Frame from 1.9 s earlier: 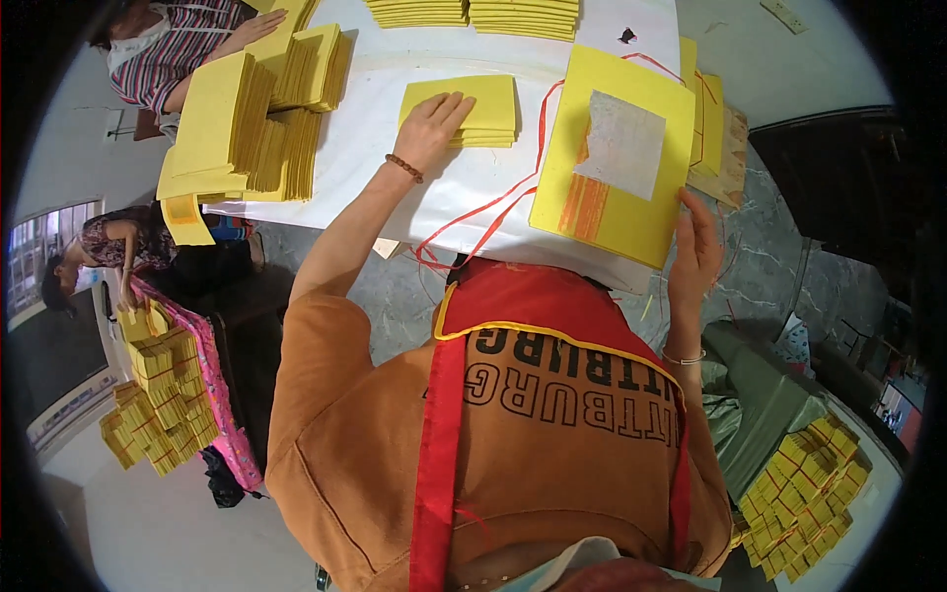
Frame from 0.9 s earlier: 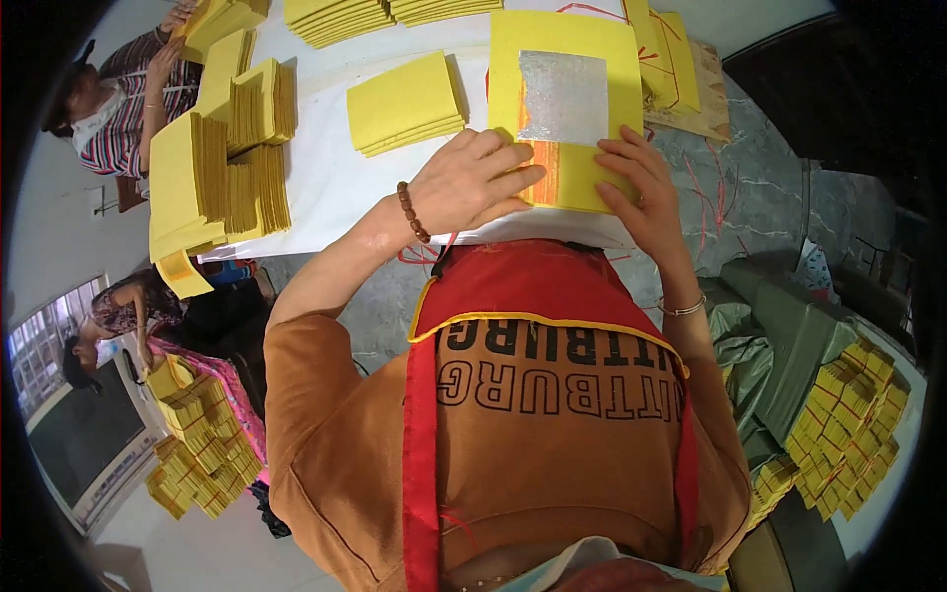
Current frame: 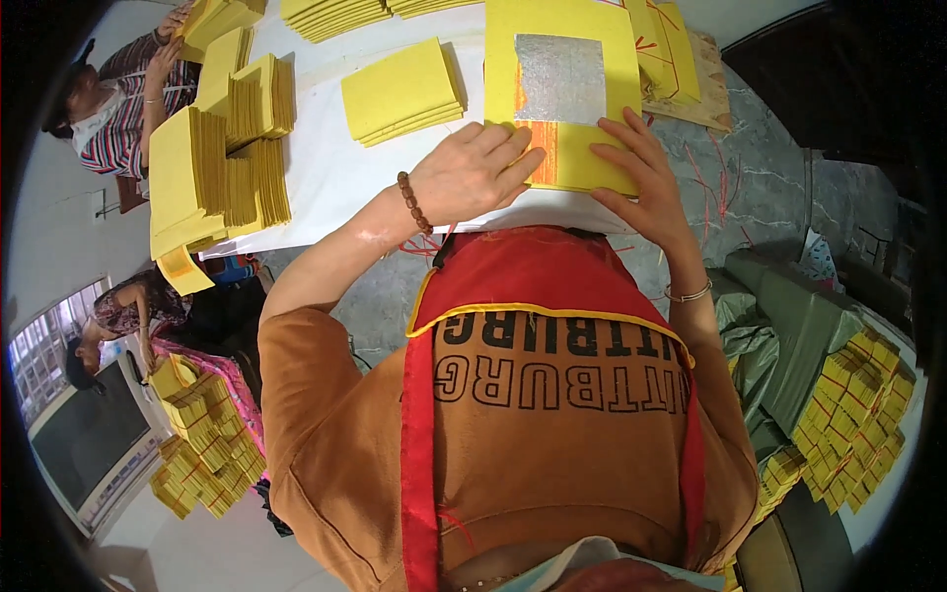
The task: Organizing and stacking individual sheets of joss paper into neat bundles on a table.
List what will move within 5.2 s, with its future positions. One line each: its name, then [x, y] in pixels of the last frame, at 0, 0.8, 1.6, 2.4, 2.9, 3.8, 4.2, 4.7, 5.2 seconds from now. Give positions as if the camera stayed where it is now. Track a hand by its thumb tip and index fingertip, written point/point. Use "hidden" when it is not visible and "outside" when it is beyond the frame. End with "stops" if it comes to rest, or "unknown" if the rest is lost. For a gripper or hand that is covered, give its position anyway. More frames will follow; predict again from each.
yellow joss paper sheets with silver foil: [562, 93] [564, 79] [563, 73] [570, 83] [559, 74] [566, 73] [567, 67] [400, 86] [407, 86]
left hand: [516, 182]/[539, 151] [513, 132]/[511, 133] [512, 143]/[535, 119] [507, 95]/[510, 97] [506, 83]/[497, 84] [562, 148]/[579, 102] [551, 111]/[580, 69] [391, 106]/[405, 76] [412, 120]/[413, 87]
right hand: [594, 193]/[595, 149] [614, 170]/[623, 116] [620, 143]/[620, 124] [621, 108]/[629, 83] [616, 102]/[621, 78] [583, 168]/[594, 114] [666, 117]/[663, 81] [610, 143]/[612, 109] [610, 147]/[607, 119]

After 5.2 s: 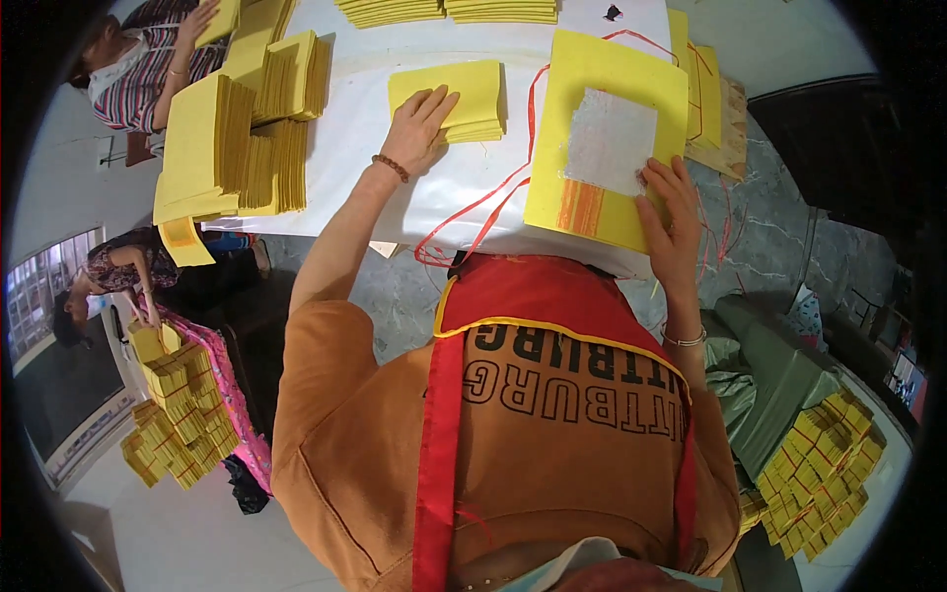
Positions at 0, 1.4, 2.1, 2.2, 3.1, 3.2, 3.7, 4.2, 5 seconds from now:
yellow joss paper sheets with silver foil: [610, 138] [611, 141] [614, 132] [615, 133] [614, 132] [617, 131] [613, 161] [612, 143] [607, 138]
left hand: [446, 129]/[454, 96] [555, 202]/[553, 194] [545, 181]/[548, 184] [546, 180]/[549, 183] [547, 196]/[550, 185] [548, 205]/[571, 167] [526, 157]/[574, 153] [545, 136]/[522, 144] [549, 132]/[539, 119]
right hand: [642, 201]/[645, 174] [664, 202]/[649, 173] [676, 230]/[657, 170] [658, 229]/[656, 172] [640, 207]/[649, 167] [647, 196]/[657, 161] [662, 210]/[665, 186] [660, 180]/[676, 148] [650, 174]/[661, 148]

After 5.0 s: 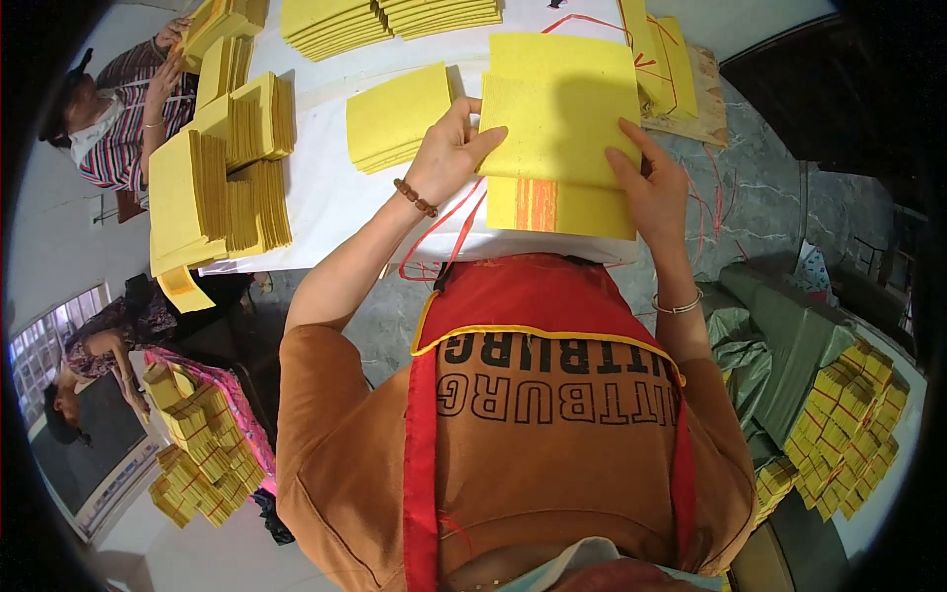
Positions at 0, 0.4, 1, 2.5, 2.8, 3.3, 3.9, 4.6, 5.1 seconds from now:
yellow joss paper sheets with silver foil: [559, 127] [559, 126] [560, 127] [399, 99] [398, 96] [408, 108] [394, 105] stops
yellow joss paper sheets with silver foil: [561, 209] [561, 209] [561, 209] [561, 209] [561, 209] [561, 209] [561, 209] [564, 135] [566, 124]
left hand: [502, 132]/[492, 121] [499, 132]/[480, 108] [575, 174]/[583, 118] [389, 125]/[407, 92] [395, 122]/[406, 92] [406, 155]/[419, 114] [486, 179]/[510, 141] [544, 201]/[536, 193] [536, 182]/[532, 178]
right hand: [611, 154]/[620, 126] [611, 150]/[619, 122] [608, 153]/[615, 126] [614, 183]/[622, 145] [607, 185]/[610, 154] [603, 189]/[603, 161] [599, 196]/[604, 165] [608, 197]/[603, 162] [615, 214]/[607, 159]

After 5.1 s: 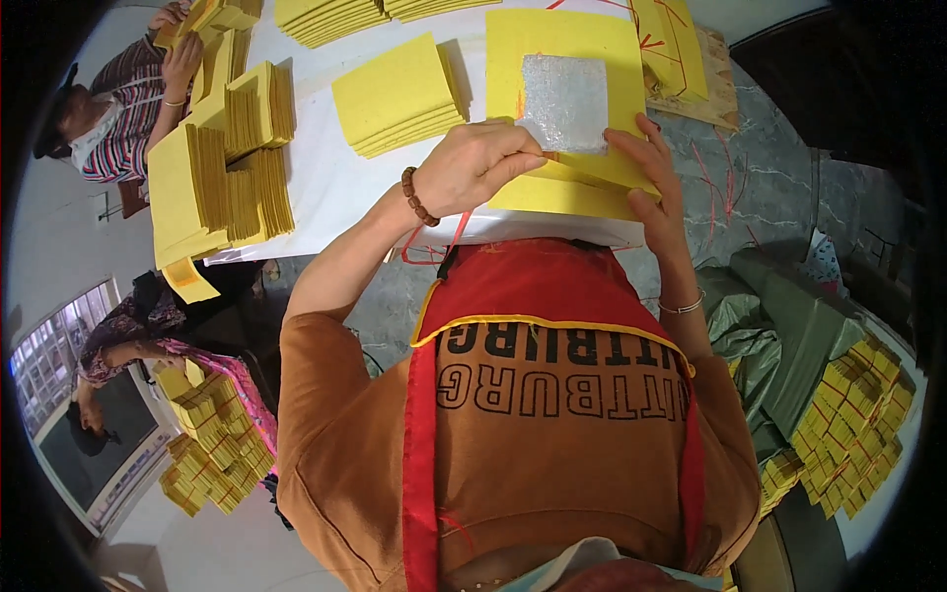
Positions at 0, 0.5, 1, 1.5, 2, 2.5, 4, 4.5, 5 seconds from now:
left hand: [537, 163]/[534, 158] [525, 154]/[519, 158] [522, 152]/[521, 157] [534, 208]/[553, 179] [522, 224]/[551, 177] [521, 221]/[551, 177] [528, 222]/[552, 170] [515, 215]/[547, 171] [518, 174]/[513, 163]
right hand: [621, 195]/[612, 139] [622, 193]/[614, 136] [606, 188]/[612, 134] [612, 170]/[621, 122] [622, 162]/[619, 130] [622, 161]/[618, 130] [617, 145]/[620, 121] [620, 145]/[623, 122] [627, 156]/[622, 127]

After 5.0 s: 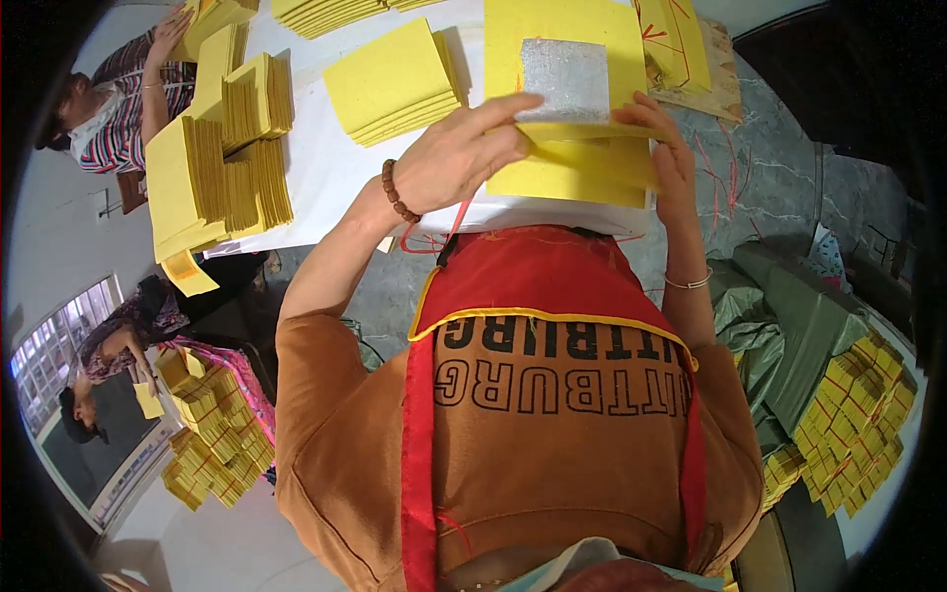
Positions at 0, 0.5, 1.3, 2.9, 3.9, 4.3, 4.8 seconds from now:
left hand: [518, 159]/[512, 147] [510, 142]/[530, 135] [517, 204]/[556, 158] [510, 161]/[547, 158] [520, 182]/[528, 166] [519, 159]/[512, 151] [499, 122]/[496, 120]

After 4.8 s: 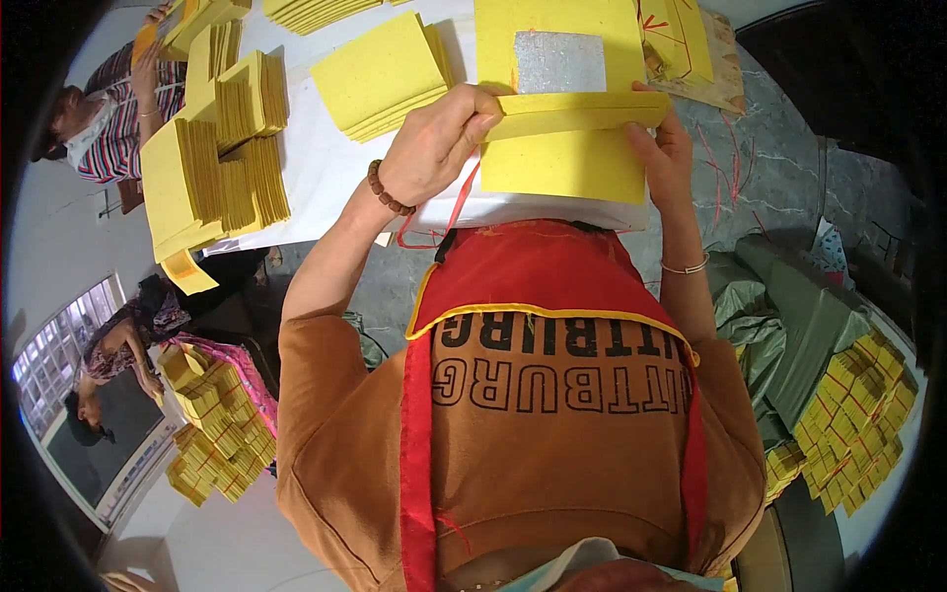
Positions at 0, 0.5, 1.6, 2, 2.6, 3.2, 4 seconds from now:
left hand: [491, 118]/[488, 116] [500, 127]/[492, 121] [502, 131]/[494, 111] [501, 121]/[497, 115] [492, 121]/[500, 121] [494, 130]/[502, 134] [501, 149]/[510, 131]
right hand: [626, 126]/[624, 101] [620, 125]/[624, 100] [626, 118]/[622, 94] [614, 130]/[620, 95] [612, 129]/[628, 76] [611, 137]/[619, 81] [612, 132]/[603, 95]

